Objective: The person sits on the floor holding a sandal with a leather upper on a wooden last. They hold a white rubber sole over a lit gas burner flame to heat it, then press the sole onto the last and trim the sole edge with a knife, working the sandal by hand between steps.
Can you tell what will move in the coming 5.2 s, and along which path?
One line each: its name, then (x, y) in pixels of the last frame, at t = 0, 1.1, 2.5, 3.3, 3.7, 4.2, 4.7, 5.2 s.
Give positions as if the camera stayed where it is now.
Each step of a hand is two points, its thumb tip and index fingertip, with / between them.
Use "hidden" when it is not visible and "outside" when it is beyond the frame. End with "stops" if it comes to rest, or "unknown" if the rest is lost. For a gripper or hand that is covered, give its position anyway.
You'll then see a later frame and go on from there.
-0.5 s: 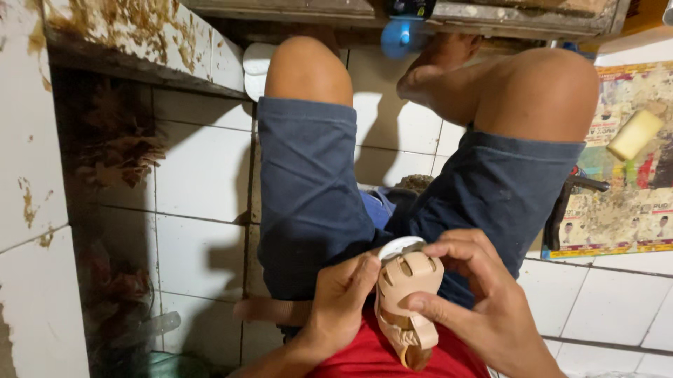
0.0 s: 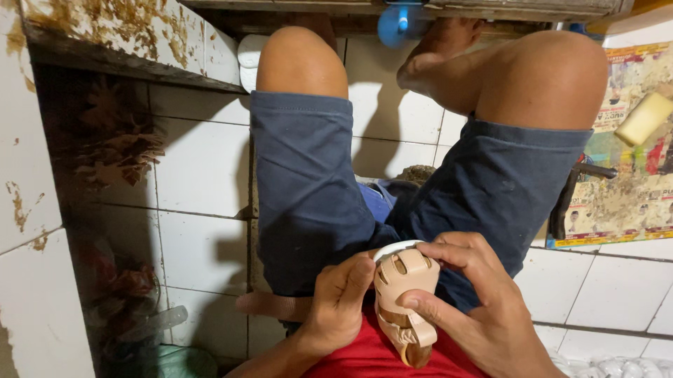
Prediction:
beige sandal with white sole on a last: (406, 299) (389, 227) (448, 45) (429, 155) (413, 217) (422, 223) (499, 220) (428, 197)
dark cobbler's hammer: (570, 184) (570, 184) (570, 184) (570, 184) (570, 184) (570, 184) (570, 184) (584, 188)
left hand: (365, 262)/(390, 262) (375, 200)/(381, 166) (459, 94)/outside (470, 244)/(469, 154) (394, 210)/(418, 132) (427, 237)/(426, 160) (522, 290)/(541, 232) (421, 185)/(425, 128)
right hand: (410, 302)/(424, 251) (450, 258)/(456, 198) (487, 90)/(528, 22) (458, 191)/(426, 170) (453, 229)/(465, 161) (468, 216)/(465, 169) (537, 161)/(572, 120) (557, 161)/(555, 147)

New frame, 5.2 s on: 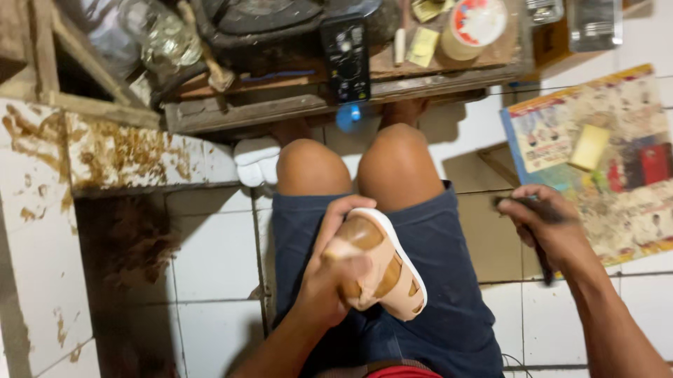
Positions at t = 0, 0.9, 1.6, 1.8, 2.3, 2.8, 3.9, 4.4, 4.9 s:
beige sandal with white sole on a last: (379, 265) (372, 258) (373, 255) (375, 251) (401, 280) (387, 287) (385, 277) (383, 270) (377, 262)
dark cobbler's hammer: (540, 223) (461, 232) (483, 273) (493, 289) (551, 292) (475, 225) (485, 262) (493, 270) (484, 292)
left hand: (364, 258)/(370, 208) (356, 247)/(380, 207) (346, 234)/(370, 196) (337, 228)/(361, 194) (320, 241)/(368, 235) (410, 308)/(396, 270) (378, 245)/(396, 252) (369, 231)/(391, 239) (371, 230)/(386, 231)
right hand: (507, 204)/(506, 191) (435, 270)/(415, 251) (459, 296)/(431, 284) (462, 301)/(434, 282) (514, 281)/(470, 252) (464, 248)/(429, 246) (456, 296)/(435, 272) (466, 299)/(438, 284) (446, 304)/(433, 280)

